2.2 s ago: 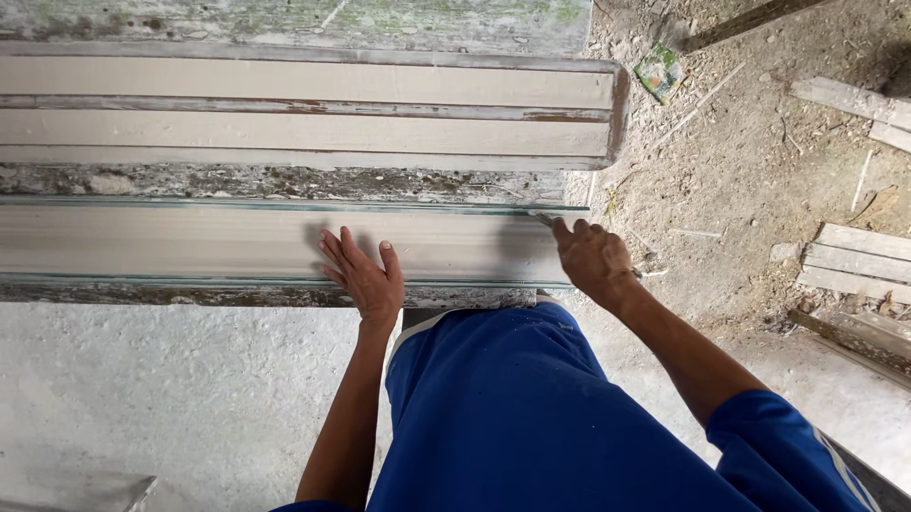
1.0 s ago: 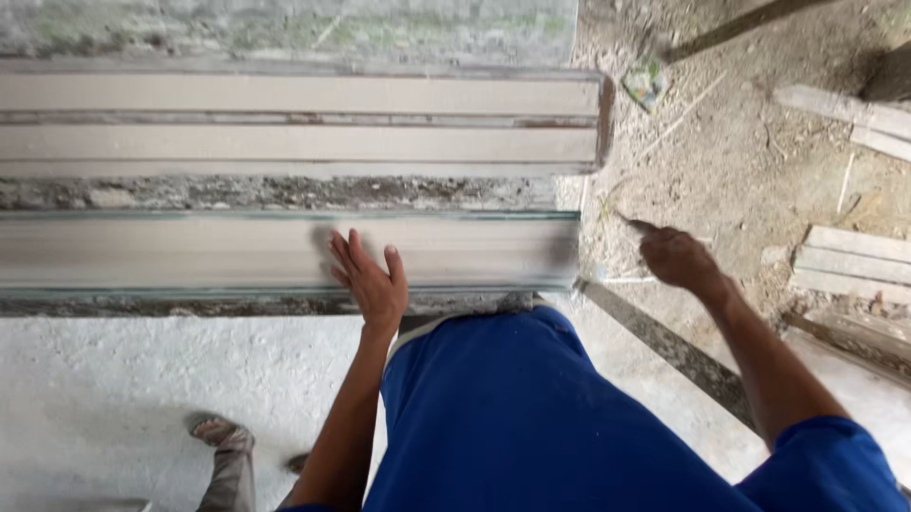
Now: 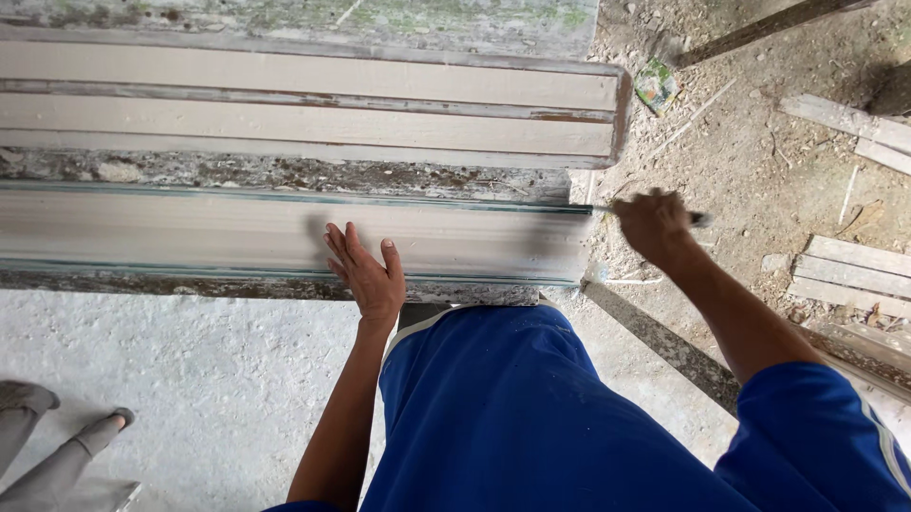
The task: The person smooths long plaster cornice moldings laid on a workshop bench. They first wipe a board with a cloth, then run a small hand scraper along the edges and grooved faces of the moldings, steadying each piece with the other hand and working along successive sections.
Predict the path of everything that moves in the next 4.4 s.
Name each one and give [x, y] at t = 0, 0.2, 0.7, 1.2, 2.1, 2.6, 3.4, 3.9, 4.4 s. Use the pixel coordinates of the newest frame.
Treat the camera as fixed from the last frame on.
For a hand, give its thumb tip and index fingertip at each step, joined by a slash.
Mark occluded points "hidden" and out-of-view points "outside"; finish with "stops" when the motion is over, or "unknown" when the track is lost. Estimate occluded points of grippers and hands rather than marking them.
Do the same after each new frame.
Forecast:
small dark hand scraper: [652, 215] [653, 200] [568, 230] [633, 232] [504, 191] [503, 189] [586, 196] [547, 190] [500, 167]
left hand: [387, 243]/[347, 224] [381, 246]/[340, 229] [389, 251]/[351, 235] [384, 251]/[347, 235] [349, 270]/[309, 266] [344, 286]/[306, 285] [377, 272]/[346, 265] [371, 279]/[341, 277] [336, 274]/[304, 271]
right hand: [620, 219]/[629, 219] [657, 205]/[658, 189] [575, 239]/[559, 210] [636, 236]/[625, 224] [500, 201]/[495, 180] [492, 198]/[488, 178] [581, 205]/[578, 192] [547, 199]/[545, 185] [494, 178]/[496, 165]

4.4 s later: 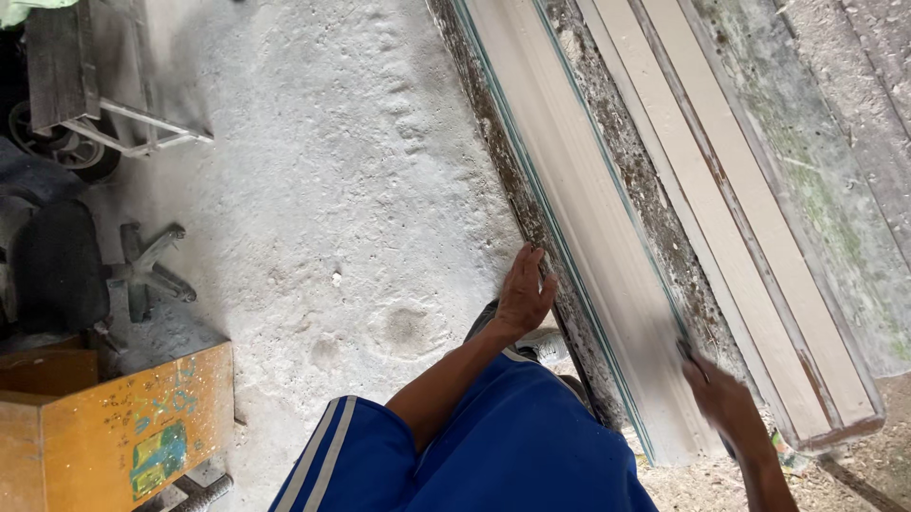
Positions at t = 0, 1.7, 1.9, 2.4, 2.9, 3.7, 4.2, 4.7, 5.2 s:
small dark hand scraper: [699, 371] outside outside [717, 500] [670, 425] [565, 199] [680, 459] [564, 178] [712, 507]
left hand: [554, 274]/[538, 244] [580, 299]/[571, 265] [587, 307]/[580, 272] [566, 293]/[561, 260] [561, 226]/[561, 193] [545, 163]/[524, 132] [548, 164]/[520, 133] [538, 152]/[516, 122] [565, 178]/[545, 144]
right hand: [690, 371]/[692, 364] outside outside/[719, 500] [712, 503]/[714, 489] [663, 427]/[671, 419] [555, 199]/[567, 196] [663, 440]/[669, 440] [553, 178]/[558, 186] [695, 482]/[700, 472]

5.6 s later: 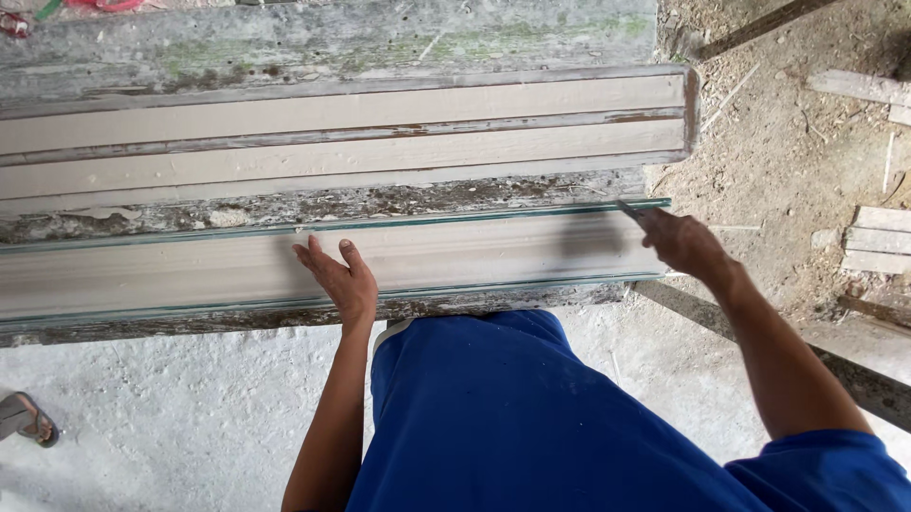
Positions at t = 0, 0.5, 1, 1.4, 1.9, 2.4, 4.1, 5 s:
small dark hand scraper: [643, 222] [665, 210] [373, 231] [574, 221] [476, 241] [773, 234] [705, 226] [671, 213]
left hand: [345, 239]/[307, 235] [344, 252]/[308, 249] [328, 263]/[296, 257] [326, 266]/[295, 262] [351, 246]/[316, 235] [368, 252]/[333, 243] [391, 226]/[360, 205] [367, 271]/[336, 262]
right hand: [647, 228]/[625, 203] [644, 209]/[648, 201] [366, 228]/[366, 222] [545, 215]/[552, 204] [459, 236]/[454, 218] [721, 219]/[732, 226] [688, 207]/[701, 202] [679, 221]/[639, 205]

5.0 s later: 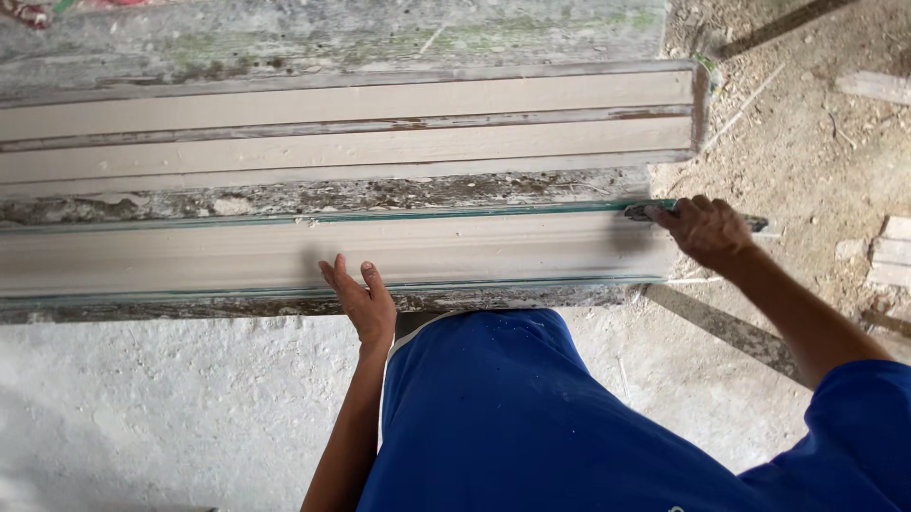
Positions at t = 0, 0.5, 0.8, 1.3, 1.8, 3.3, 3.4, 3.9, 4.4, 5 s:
small dark hand scraper: [680, 216] [463, 221] [542, 211] [498, 217] [203, 230] [97, 188] [56, 191] [243, 179] [318, 190] outside
left hand: [368, 265]/[337, 255] [365, 244]/[333, 234] [350, 255]/[319, 248] [314, 248]/[287, 242] [180, 252]/[160, 246] [39, 311]/[36, 311] [18, 318]/[24, 316] [55, 288]/[58, 283] [75, 274]/[74, 267] outside
right hand: [689, 226]/[648, 207] [463, 235]/[438, 206] [541, 218]/[518, 205] [488, 230]/[486, 212] [185, 246]/[191, 231] [65, 204]/[89, 187] [16, 210]/[48, 192] [210, 192]/[232, 171] [297, 200]/[306, 183] outside

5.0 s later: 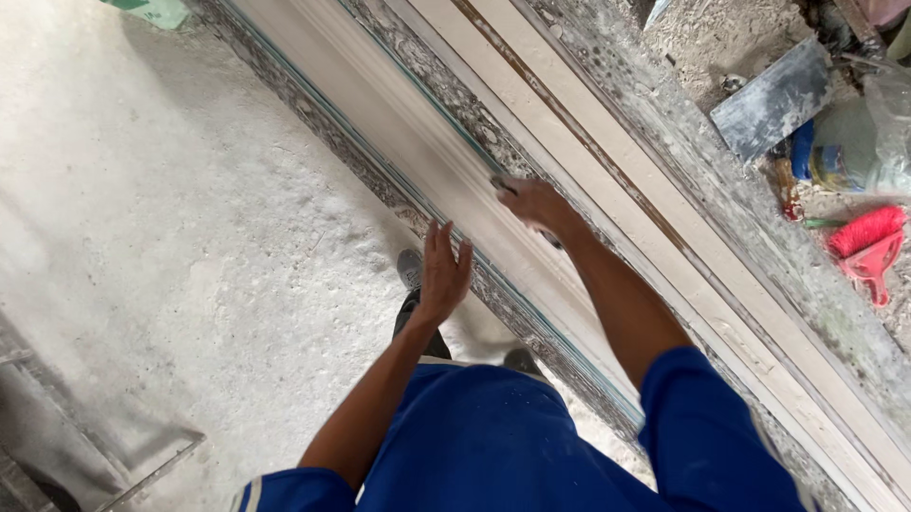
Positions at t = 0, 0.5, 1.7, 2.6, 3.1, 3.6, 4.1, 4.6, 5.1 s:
small dark hand scraper: [522, 205] [650, 337] [379, 60] [337, 28] [355, 48] [470, 133] [364, 17] [408, 90] [374, 57]
left hand: [469, 238]/[448, 218] [464, 229]/[445, 206] [319, 56]/[291, 24] [316, 90]/[303, 58] [319, 88]/[303, 54] [322, 81]/[303, 49] [314, 68]/[297, 41] [318, 98]/[296, 55] [311, 106]/[287, 59]
right hand: [496, 190]/[492, 170] [630, 333]/[630, 309] [351, 46]/[365, 35] [322, 23]/[337, 19] [337, 43]/[353, 36] [454, 131]/[465, 117] [342, 10]/[353, 6] [391, 74]/[407, 79] [353, 55]/[357, 46]

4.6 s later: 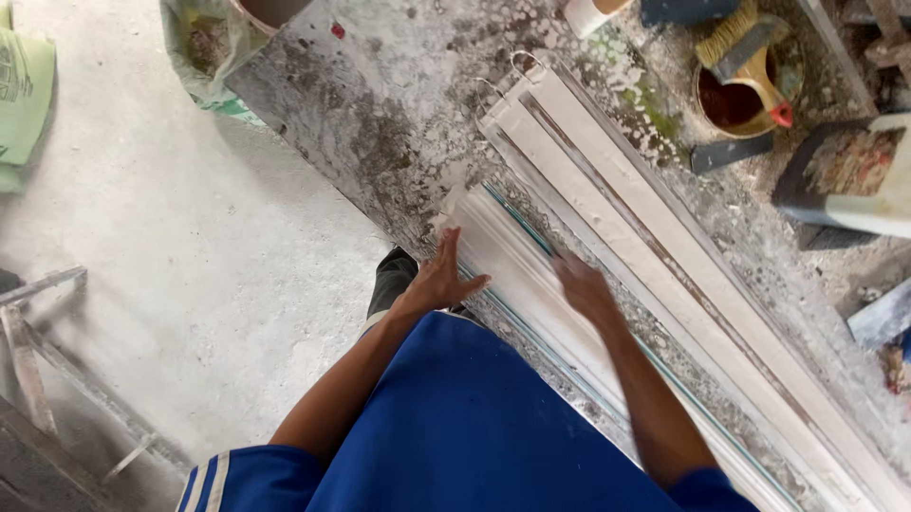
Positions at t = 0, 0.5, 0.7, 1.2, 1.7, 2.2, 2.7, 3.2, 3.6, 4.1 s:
small dark hand scraper: [564, 267] [532, 236] [572, 290] [658, 409] [586, 329] [748, 479] [700, 430] outside [750, 484] outside
left hand: [487, 282]/[454, 227] [480, 288]/[446, 231] [464, 290]/[434, 234] [472, 280]/[430, 236] [553, 346]/[539, 301] [606, 417]/[590, 381] [659, 450]/[648, 416] [722, 496]/[715, 467] [722, 496]/[717, 467] outside/[781, 508]
right hand: [553, 259]/[556, 248] [517, 240]/[512, 219] [466, 193]/[478, 184] [656, 401]/[653, 387] [583, 327]/[584, 316] [746, 466]/[741, 454] [703, 425]/[696, 415] outside [750, 487]/[745, 475] outside

